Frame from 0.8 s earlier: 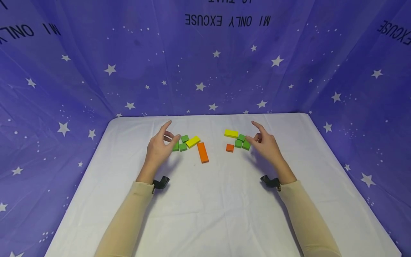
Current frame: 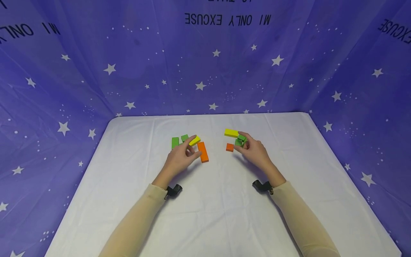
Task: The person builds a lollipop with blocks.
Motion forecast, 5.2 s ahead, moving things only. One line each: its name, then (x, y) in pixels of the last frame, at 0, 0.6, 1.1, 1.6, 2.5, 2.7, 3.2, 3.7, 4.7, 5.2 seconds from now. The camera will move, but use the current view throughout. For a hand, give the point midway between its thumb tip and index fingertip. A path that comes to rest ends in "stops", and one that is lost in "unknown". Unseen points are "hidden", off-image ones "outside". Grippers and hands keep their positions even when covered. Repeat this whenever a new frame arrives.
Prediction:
long orange block: (203, 152) (203, 152) (203, 152) (205, 155) (209, 160) (211, 162) (213, 165) (214, 167) stops
small orange cube: (230, 147) (230, 147) (230, 147) (229, 148) (228, 148) (228, 149) (226, 148) (221, 148) (215, 152) (214, 153)
left hand: (197, 145) (202, 150) (202, 152) (205, 156) (207, 161) (209, 163) (211, 167) stops
right hand: (235, 139) (231, 146) (231, 149) (232, 149) (231, 150) (231, 150) (229, 150) (223, 149) (217, 153) (216, 154)

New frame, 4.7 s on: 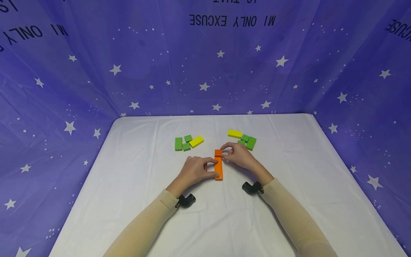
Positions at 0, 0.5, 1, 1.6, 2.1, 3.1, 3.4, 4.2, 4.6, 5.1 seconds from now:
right hand: (221, 154) (220, 155) (220, 156) (219, 157) (220, 156) (238, 136) stops

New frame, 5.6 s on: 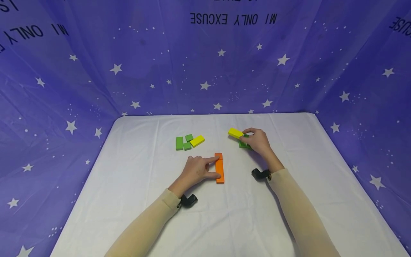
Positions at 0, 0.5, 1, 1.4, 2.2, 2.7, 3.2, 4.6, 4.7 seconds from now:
yellow rectangular block: (236, 133) (229, 135) (222, 143) (219, 149) (219, 151) stops
right hand: (241, 136) (235, 139) (229, 145) (226, 149) (224, 152) (224, 153) (224, 154) (225, 152) (227, 150)

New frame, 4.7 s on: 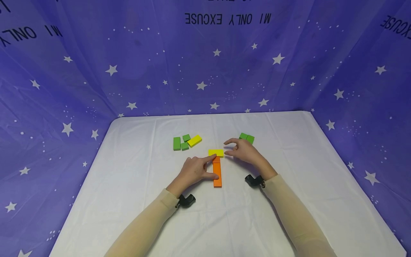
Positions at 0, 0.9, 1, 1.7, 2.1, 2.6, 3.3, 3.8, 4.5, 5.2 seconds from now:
small green cube: hidden (239, 143) (239, 143) (240, 143) (238, 143) (232, 144) (224, 144) (221, 146) stops
right hand: (224, 149) (240, 141) (241, 142) (242, 143) (240, 143) (233, 143) (226, 144) (223, 145) stops

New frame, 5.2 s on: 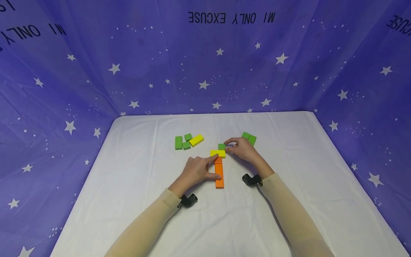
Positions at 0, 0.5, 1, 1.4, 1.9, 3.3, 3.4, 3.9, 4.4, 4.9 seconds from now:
small green cube: (246, 136) (246, 136) (246, 136) (246, 136) (246, 136) (244, 136) (244, 135) (239, 134) (233, 133) (227, 136)
right hand: (224, 147) (224, 146) (228, 140) (238, 133) (246, 131) (247, 136) (246, 136) (241, 135) (235, 134) (229, 137)

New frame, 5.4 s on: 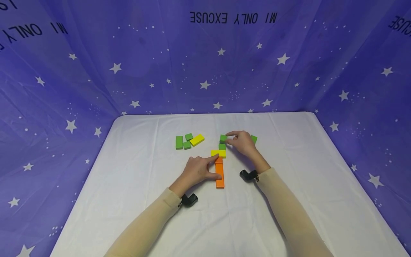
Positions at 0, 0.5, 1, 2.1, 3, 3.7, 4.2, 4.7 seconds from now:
right hand: (225, 139) (224, 140) (224, 141) (224, 141) (226, 140) (240, 135) (250, 137) (253, 142)

